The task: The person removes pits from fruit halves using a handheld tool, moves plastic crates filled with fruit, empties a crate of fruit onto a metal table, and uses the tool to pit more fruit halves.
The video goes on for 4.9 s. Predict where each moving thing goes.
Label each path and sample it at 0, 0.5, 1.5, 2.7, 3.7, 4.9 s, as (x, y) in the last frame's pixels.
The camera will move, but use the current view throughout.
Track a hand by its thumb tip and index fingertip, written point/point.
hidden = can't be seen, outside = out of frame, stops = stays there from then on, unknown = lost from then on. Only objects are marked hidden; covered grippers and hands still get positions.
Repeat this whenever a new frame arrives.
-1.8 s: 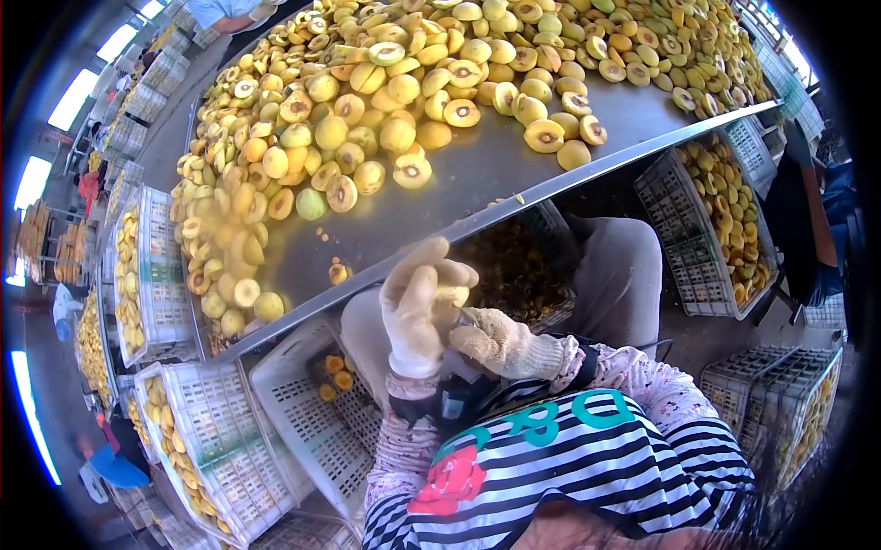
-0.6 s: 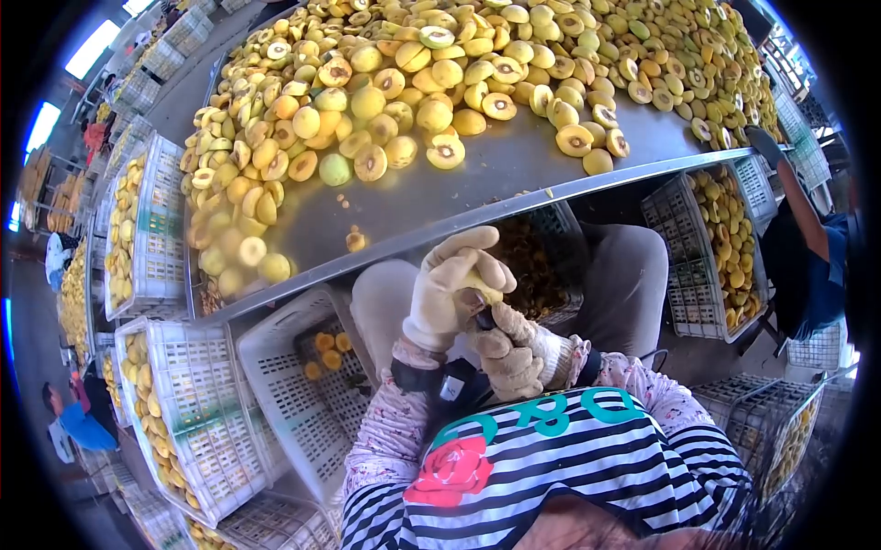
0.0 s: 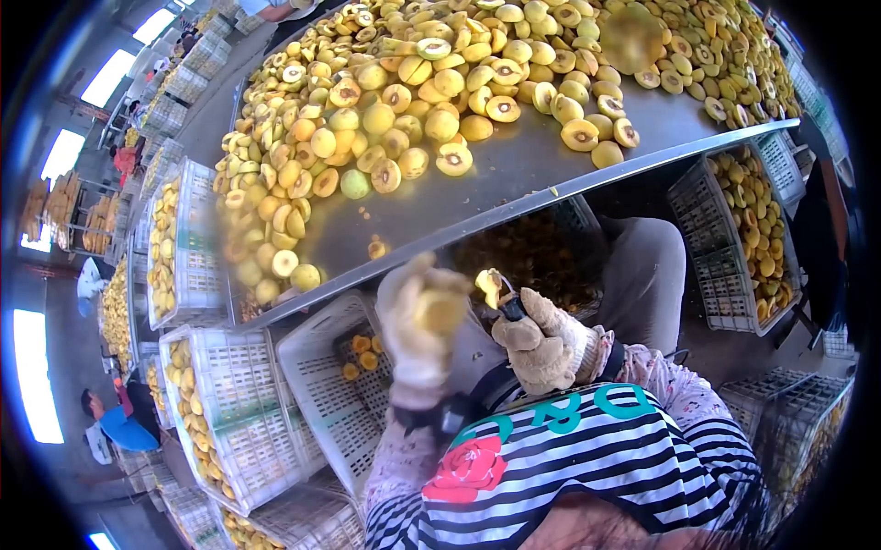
metal loop pitting tool: (509, 302) (507, 282) (502, 243) (488, 283) (510, 268) (491, 290)
yellow peach half: (439, 311) hidden hidden (368, 394) stops
greenish peach half: (355, 183) (355, 183) (355, 183) (461, 269) hidden (477, 261)
left hand: (425, 287)/(430, 263) (498, 279)/(498, 261) (403, 331)/(400, 316) (424, 247)/(458, 233) (456, 262)/(479, 248) (457, 251)/(478, 239)
right hand: (529, 289)/(533, 340) (520, 292)/(534, 336) (504, 262)/(499, 293) (482, 292)/(482, 311) (493, 284)/(491, 258) (483, 303)/(489, 328)

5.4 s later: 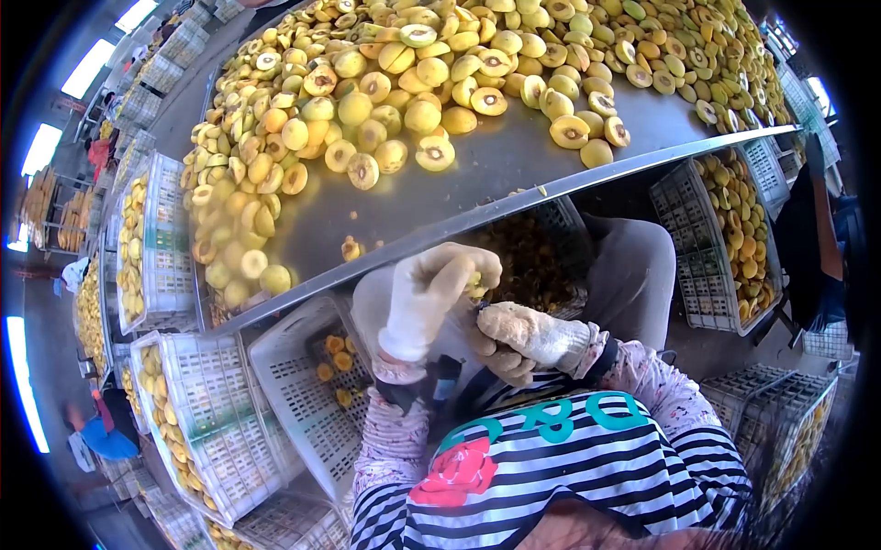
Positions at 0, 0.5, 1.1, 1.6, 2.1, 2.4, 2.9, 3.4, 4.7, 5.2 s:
metal loop pitting tool: (478, 309) (467, 317) (470, 318) (475, 318) (468, 324) (460, 326) (475, 274) (508, 262) (475, 318) (484, 323)
greenish peach half: (474, 283) (462, 296) (461, 300) (473, 295) (462, 293) (423, 280) hidden hidden hidden hidden
yellow peach half with red center: (362, 170) (362, 170) (362, 170) (362, 170) (362, 170) (362, 170) (362, 170) (381, 190) (463, 293) (485, 303)
left hand: (464, 266)/(487, 269) (457, 281)/(478, 284) (461, 275)/(483, 293) (461, 273)/(483, 253) (451, 275)/(489, 259) (393, 247)/(410, 226) (315, 303)/(317, 296) (382, 192)/(372, 175) (435, 272)/(460, 265) (489, 269)/(504, 284)
right hand: (479, 321)/(486, 355) (459, 335)/(478, 357) (465, 337)/(470, 363) (473, 329)/(489, 360) (489, 311)/(495, 361) (477, 329)/(487, 359) (465, 302)/(481, 311) (507, 288)/(508, 298) (480, 323)/(490, 360) (473, 337)/(487, 355)

